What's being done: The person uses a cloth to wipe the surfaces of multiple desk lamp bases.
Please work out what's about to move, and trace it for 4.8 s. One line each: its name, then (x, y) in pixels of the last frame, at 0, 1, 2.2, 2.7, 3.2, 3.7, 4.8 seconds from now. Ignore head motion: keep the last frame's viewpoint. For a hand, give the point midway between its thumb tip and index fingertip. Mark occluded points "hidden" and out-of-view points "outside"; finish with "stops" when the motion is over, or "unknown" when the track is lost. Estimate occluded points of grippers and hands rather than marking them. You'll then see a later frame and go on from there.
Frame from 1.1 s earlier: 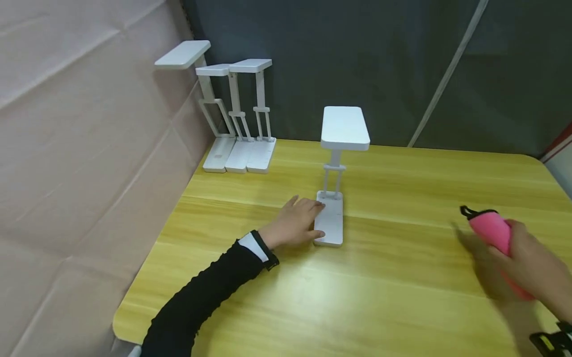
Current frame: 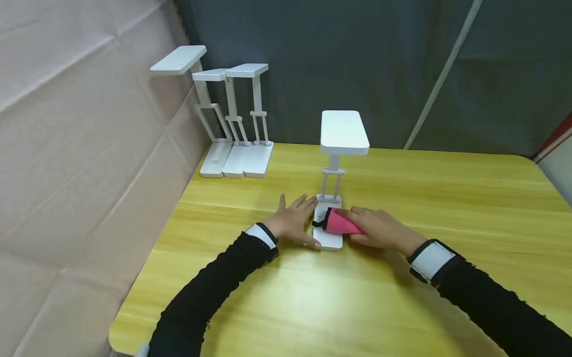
pink cloth with black trim: (341, 223) (349, 247) (329, 217) (330, 230) (335, 242) (340, 206) (345, 251)
right hand: (345, 226) (349, 243) (331, 224) (332, 235) (338, 245) (344, 209) (345, 252)

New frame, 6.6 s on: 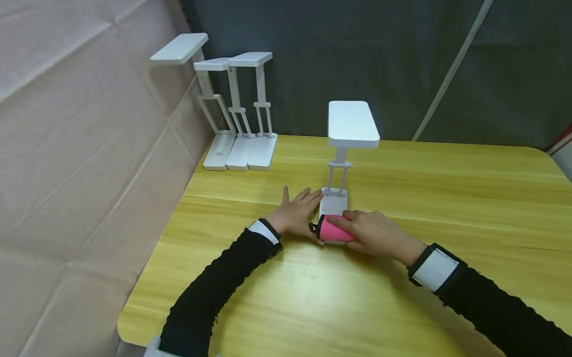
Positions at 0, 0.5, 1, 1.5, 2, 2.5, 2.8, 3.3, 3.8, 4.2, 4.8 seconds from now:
pink cloth with black trim: (337, 229) (341, 240) (370, 191) (358, 193) (360, 211) (361, 231) (363, 236) (368, 200) (360, 203) (361, 217) (362, 235)
right hand: (339, 235) (342, 244) (374, 196) (364, 198) (368, 218) (369, 237) (369, 242) (376, 207) (367, 208) (370, 222) (370, 237)

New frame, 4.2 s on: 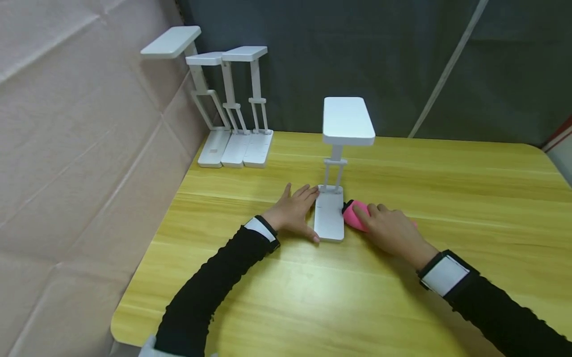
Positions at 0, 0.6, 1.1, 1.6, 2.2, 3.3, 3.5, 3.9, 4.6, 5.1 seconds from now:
pink cloth with black trim: (357, 215) (359, 233) (361, 248) (319, 257) (331, 255) (318, 253) (322, 253) (338, 256) (343, 258) (319, 253)
right hand: (366, 221) (367, 235) (368, 256) (326, 261) (338, 255) (325, 256) (328, 255) (345, 259) (348, 263) (326, 255)

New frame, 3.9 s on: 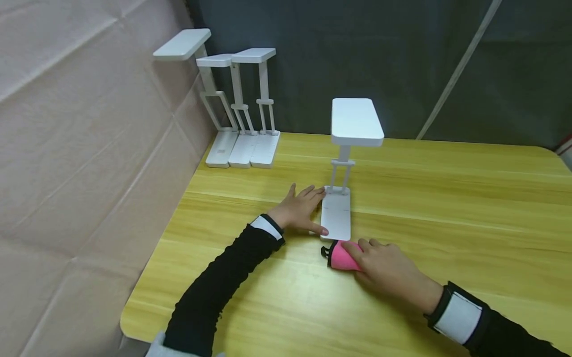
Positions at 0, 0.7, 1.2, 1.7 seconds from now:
pink cloth with black trim: (345, 256) (350, 258) (326, 253) hidden
right hand: (352, 259) (355, 263) (333, 255) unknown

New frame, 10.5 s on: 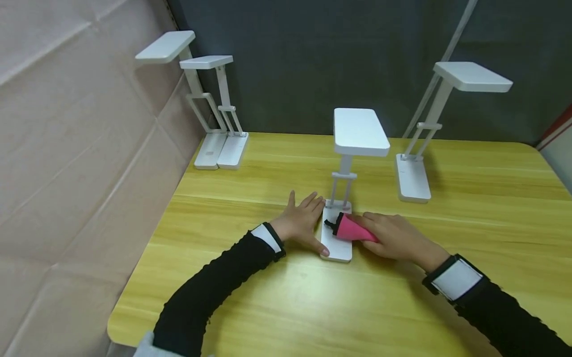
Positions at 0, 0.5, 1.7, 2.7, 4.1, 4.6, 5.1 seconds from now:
pink cloth with black trim: (354, 229) (357, 246) (339, 220) (343, 258) (355, 242) (358, 258) (336, 214)
right hand: (358, 231) (358, 247) (342, 226) (346, 263) (357, 246) (358, 255) (339, 219)

